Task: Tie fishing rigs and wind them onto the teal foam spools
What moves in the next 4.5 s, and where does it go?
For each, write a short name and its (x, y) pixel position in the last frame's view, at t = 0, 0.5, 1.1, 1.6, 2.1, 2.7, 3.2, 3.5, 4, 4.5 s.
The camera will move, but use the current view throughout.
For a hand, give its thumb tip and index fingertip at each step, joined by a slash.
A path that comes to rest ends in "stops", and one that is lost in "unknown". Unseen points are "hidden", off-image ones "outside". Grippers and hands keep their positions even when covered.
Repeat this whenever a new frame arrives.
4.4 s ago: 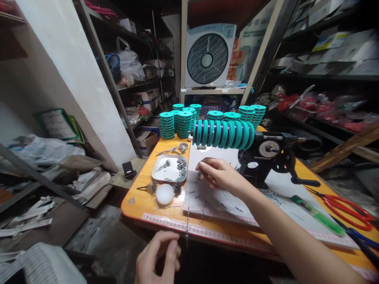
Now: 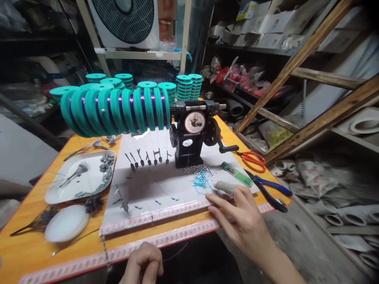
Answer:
fishing line rig with grey sinker and beads: hidden hidden (142, 196) (134, 205) (121, 209) (115, 209) (118, 210) (123, 206) (121, 207) (113, 211)
small thin blue tube: hidden (193, 191) (182, 237) (169, 257) (153, 271) (157, 282) hidden hidden hidden hidden
right hand: (215, 207)/(207, 194) (203, 209)/(195, 195) (197, 236)/(184, 233) (176, 264)/(172, 259) (149, 274)/(148, 281) (166, 275)/(169, 271) (162, 281)/(165, 253) (159, 283)/(163, 257) outside/(166, 263) outside/(164, 272)

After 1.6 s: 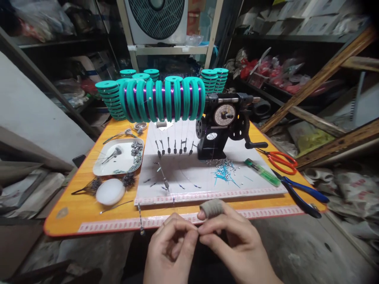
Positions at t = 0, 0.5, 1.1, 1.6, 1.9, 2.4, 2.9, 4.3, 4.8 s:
fishing line rig with grey sinker and beads: (166, 184) (157, 185) (152, 184) (154, 185) (157, 183) (155, 183) (150, 185) (154, 184) (156, 184)
small thin blue tube: (198, 230) (185, 237) (188, 246) hidden hidden hidden hidden hidden hidden
left hand: (194, 228)/(196, 239) (187, 245)/(180, 233) (185, 246)/(186, 252) (182, 247)/(187, 253) (179, 248)/(185, 257) (184, 255)/(186, 261) (180, 255)/(184, 265) (179, 257)/(179, 268) (180, 258)/(179, 271)
right hand: (205, 236)/(202, 230) (185, 236)/(185, 241) (196, 243)/(199, 240) (193, 246)/(194, 227) (191, 247)/(191, 229) (189, 250)/(194, 234) (183, 249)/(195, 239) (185, 254)/(190, 238) (184, 254)/(189, 237)

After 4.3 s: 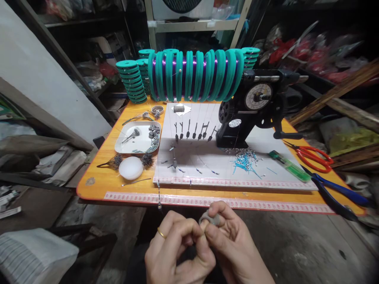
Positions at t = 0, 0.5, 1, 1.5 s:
right hand: (207, 228)/(209, 216) (206, 228)/(208, 215) (204, 236)/(216, 223) (206, 230)/(209, 213)

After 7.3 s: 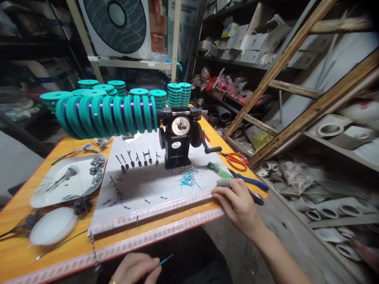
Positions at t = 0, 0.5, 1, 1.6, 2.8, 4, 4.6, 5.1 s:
small thin blue tube: hidden hidden (151, 265) (148, 270) (147, 273) (148, 275) (141, 246) (143, 240)
right hand: (219, 194)/(214, 192) (219, 211)/(209, 209) (164, 257)/(158, 257) (157, 265)/(158, 261) (156, 268)/(155, 266) (155, 279)/(154, 260) (175, 237)/(172, 236) (162, 260)/(153, 233)

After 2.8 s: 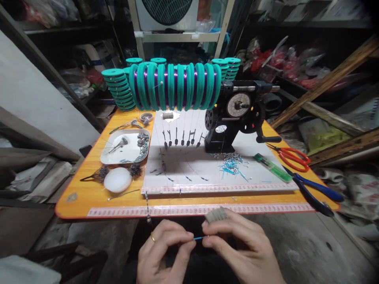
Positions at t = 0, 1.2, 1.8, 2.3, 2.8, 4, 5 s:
fishing line rig with grey sinker and beads: (163, 165) (166, 167) (161, 163) (166, 166) (173, 166) (159, 172) (163, 172)
small thin blue tube: (198, 238) (201, 240) (188, 215) (188, 209) (201, 210) (189, 211) (189, 211)
left hand: (188, 240)/(191, 241) (199, 241)/(199, 242) (174, 219)/(185, 220) (176, 218)/(187, 210) (186, 217)/(199, 210) (173, 218)/(186, 211) (173, 217)/(187, 212)
right hand: (206, 237)/(206, 235) (207, 246)/(208, 230) (220, 217)/(216, 214) (205, 232)/(197, 207) (235, 235)/(228, 207) (242, 237)/(234, 209) (234, 241)/(233, 208)

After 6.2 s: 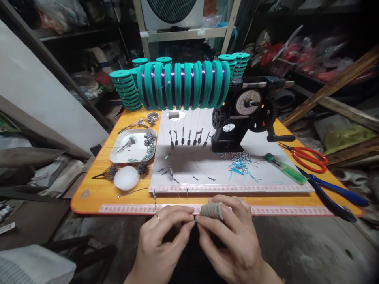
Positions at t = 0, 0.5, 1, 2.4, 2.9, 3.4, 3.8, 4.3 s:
fishing line rig with grey sinker and beads: (171, 171) (175, 168) (173, 170) (166, 165) (174, 171) (187, 174) (182, 172) (198, 170)
small thin blue tube: (195, 220) (189, 219) (178, 228) (181, 219) (192, 225) (217, 232) (205, 229) hidden
left hand: (187, 223)/(193, 222) (182, 228)/(186, 222) (173, 231)/(172, 234) (182, 220)/(180, 225) (193, 223)/(197, 226) (214, 229)/(215, 246) (201, 225)/(201, 235) (186, 227)/(193, 222)
right hand: (204, 223)/(199, 221) (198, 220)/(191, 219) (188, 225)/(176, 224) (278, 223)/(264, 215) unknown

